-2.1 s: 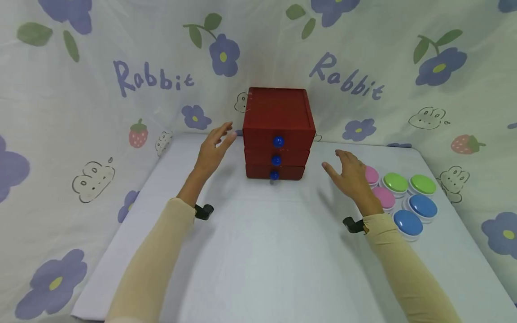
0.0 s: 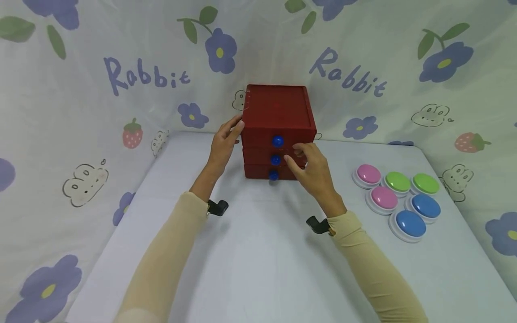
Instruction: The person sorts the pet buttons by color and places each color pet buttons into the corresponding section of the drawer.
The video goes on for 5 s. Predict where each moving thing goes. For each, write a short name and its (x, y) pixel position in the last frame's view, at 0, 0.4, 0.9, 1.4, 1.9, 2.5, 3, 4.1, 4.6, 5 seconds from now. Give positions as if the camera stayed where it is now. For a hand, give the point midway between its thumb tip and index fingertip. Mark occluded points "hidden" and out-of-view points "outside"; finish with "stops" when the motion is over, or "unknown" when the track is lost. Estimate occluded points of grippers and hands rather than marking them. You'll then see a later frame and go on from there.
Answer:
red drawer with blue knob: (279, 139) (279, 139) (279, 139) (278, 140) (278, 140) (279, 144) (278, 147) stops
right hand: (282, 153) (275, 153) (272, 151) (269, 149) (269, 150) (269, 155) (269, 158) (269, 161) stops

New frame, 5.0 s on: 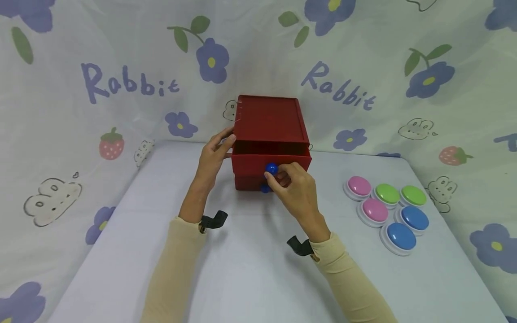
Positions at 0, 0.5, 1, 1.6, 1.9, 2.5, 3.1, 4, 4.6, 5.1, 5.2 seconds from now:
red drawer with blue knob: (271, 161) (271, 162) (272, 162) (272, 163) (272, 165) (273, 167) (274, 170) (274, 174) (274, 176) stops
right hand: (263, 176) (263, 176) (263, 178) (264, 181) (264, 184) (264, 187) (265, 194) (267, 202) (267, 207) (268, 211) (270, 213)

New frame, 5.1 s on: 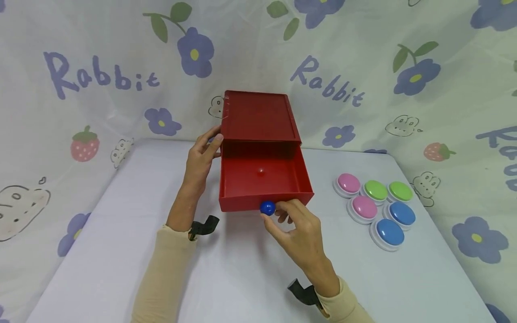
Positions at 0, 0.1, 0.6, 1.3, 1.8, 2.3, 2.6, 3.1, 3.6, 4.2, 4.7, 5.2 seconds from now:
blue pet button: (389, 233) (389, 233) (389, 233) (389, 233) (389, 233) (393, 235) (392, 235) (389, 228) (386, 221) (379, 205) (372, 198) (372, 195)
right hand: (258, 215) (261, 216) (312, 224) (385, 235) (388, 242) (391, 242) (393, 242) (390, 236) (389, 229) (385, 219) (381, 211) (378, 205)

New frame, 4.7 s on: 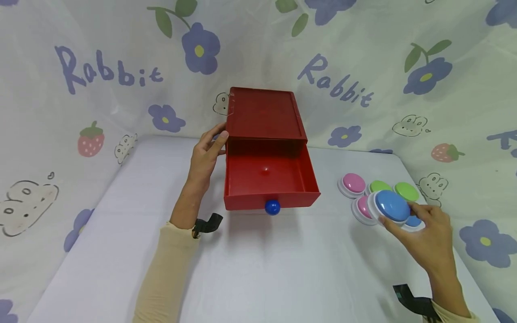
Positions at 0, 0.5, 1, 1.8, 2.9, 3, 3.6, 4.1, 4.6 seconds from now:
blue pet button: (390, 207) (387, 201) (384, 200) (371, 188) (348, 179) (345, 178) (324, 172) (306, 171) (286, 167)
right hand: (390, 214) (388, 209) (386, 207) (371, 195) (347, 185) (344, 185) (323, 178) (303, 177) (284, 172)

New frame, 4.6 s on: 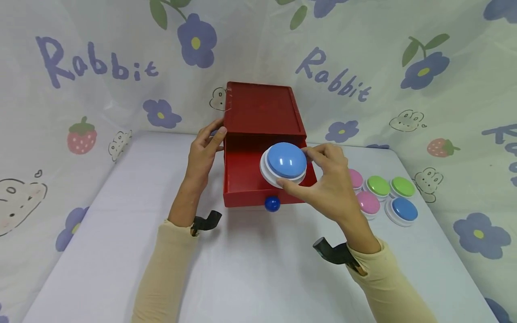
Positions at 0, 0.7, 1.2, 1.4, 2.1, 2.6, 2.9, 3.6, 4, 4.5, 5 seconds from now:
blue pet button: (284, 163) (265, 160) (254, 164) (252, 178) stops
right hand: (283, 168) (262, 165) (252, 165) (260, 165) (325, 176) (358, 189) (373, 196) (395, 208) (400, 214) stops

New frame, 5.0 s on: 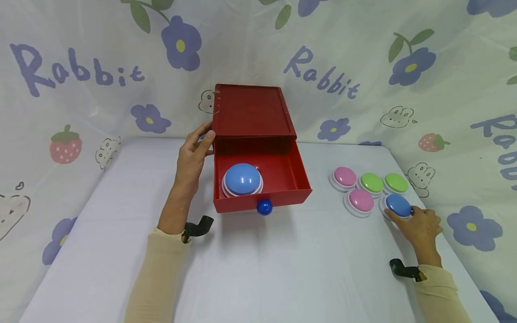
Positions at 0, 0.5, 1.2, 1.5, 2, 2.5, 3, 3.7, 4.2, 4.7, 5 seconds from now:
blue pet button: (397, 206) (399, 206) (396, 199) (390, 196) (381, 192) (377, 187) (369, 183) (356, 176) (343, 173) (323, 171) (309, 168)
right hand: (395, 214) (399, 212) (394, 204) (389, 202) (381, 197) (378, 191) (370, 187) (359, 182) (346, 178) (328, 174) (314, 172)

